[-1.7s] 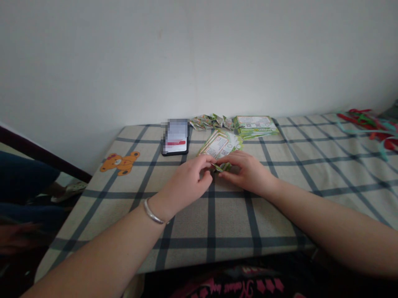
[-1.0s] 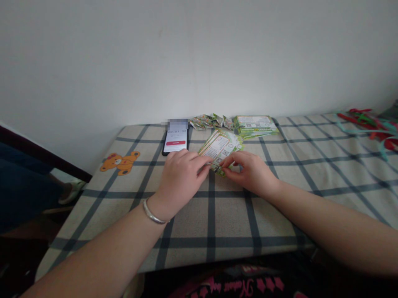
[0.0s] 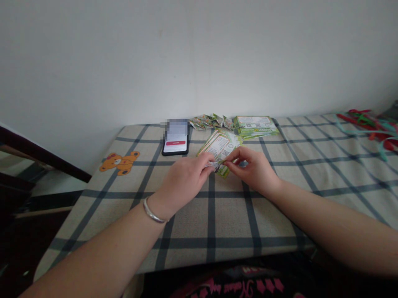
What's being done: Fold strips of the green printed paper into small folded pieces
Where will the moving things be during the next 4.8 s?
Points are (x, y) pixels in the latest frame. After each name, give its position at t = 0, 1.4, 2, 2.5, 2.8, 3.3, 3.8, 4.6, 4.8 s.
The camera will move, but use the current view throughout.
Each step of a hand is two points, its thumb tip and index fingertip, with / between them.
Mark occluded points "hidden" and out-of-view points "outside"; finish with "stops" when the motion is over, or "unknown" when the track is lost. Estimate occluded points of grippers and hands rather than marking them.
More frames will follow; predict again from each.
left hand: (212, 169)/(212, 162) (213, 170)/(213, 168) (214, 170)/(213, 170) (213, 170)/(212, 170) (212, 169)/(210, 169) (212, 169)/(210, 167) (212, 172)/(210, 162) (208, 168)/(209, 160) (213, 170)/(211, 170)

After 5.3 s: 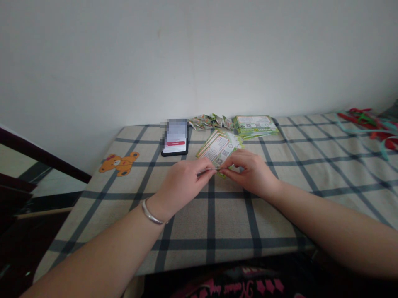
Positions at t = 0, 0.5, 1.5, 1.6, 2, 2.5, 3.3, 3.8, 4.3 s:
left hand: (213, 172)/(213, 173) (211, 171)/(211, 173) (218, 172)/(218, 175) (218, 172)/(218, 176) (217, 171)/(218, 176) (214, 170)/(214, 174) (209, 167)/(211, 160) (206, 166)/(212, 154) (204, 164)/(215, 163)
right hand: (222, 170)/(224, 172) (221, 168)/(221, 174) (224, 174)/(223, 175) (223, 174)/(223, 176) (223, 175)/(223, 176) (224, 172)/(221, 171) (226, 159)/(225, 162) (227, 160)/(227, 156) (222, 171)/(217, 169)

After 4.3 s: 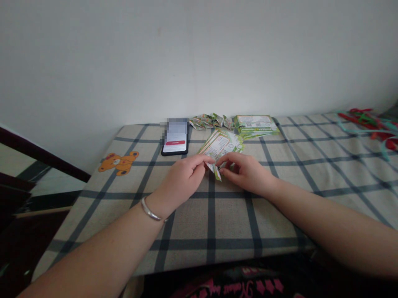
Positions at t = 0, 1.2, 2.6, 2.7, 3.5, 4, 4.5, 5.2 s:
left hand: (204, 164)/(215, 162) (209, 166)/(213, 166) (212, 168)/(214, 170) (212, 168)/(214, 170) (213, 169)/(215, 171) (214, 171)/(216, 174) (213, 171)/(215, 175) (212, 168)/(214, 170)

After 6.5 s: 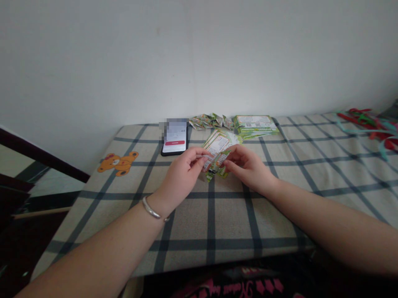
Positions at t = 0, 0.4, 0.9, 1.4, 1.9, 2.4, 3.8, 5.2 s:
left hand: (205, 159)/(210, 155) (206, 157)/(210, 155) (211, 165)/(213, 153) (218, 173)/(216, 154) (216, 172)/(216, 154) (213, 168)/(216, 154) (211, 162)/(215, 155) (213, 172)/(217, 159)

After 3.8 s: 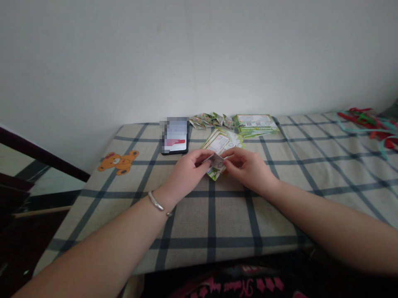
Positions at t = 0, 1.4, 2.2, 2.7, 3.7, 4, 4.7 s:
left hand: (212, 161)/(215, 154) (213, 171)/(218, 158) (213, 173)/(220, 164) (211, 174)/(218, 167) (210, 169)/(209, 167) (209, 167)/(212, 165) (211, 159)/(210, 158)
right hand: (224, 164)/(219, 160) (229, 163)/(222, 163) (226, 169)/(217, 166) (224, 172)/(217, 172) (227, 167)/(218, 164) (226, 167)/(224, 166) (227, 163)/(228, 165)

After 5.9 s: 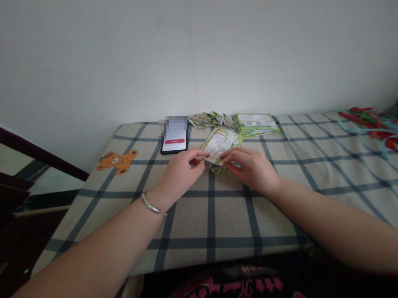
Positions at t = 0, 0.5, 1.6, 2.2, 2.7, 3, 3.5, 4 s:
small folded green printed paper: (215, 163) (214, 169) (217, 169) (215, 168) (215, 169) (214, 170) (218, 171) (219, 171)
left hand: (204, 162)/(210, 155) (203, 165)/(210, 162) (206, 167)/(211, 164) (209, 166)/(210, 165) (205, 167)/(208, 167) (207, 168)/(208, 168) stops
right hand: (226, 164)/(223, 166) (224, 171)/(221, 172) (228, 170)/(225, 172) (226, 167)/(220, 166) (226, 170)/(224, 174) (225, 169)/(219, 167) (225, 166)/(223, 164) (224, 165)/(218, 164)

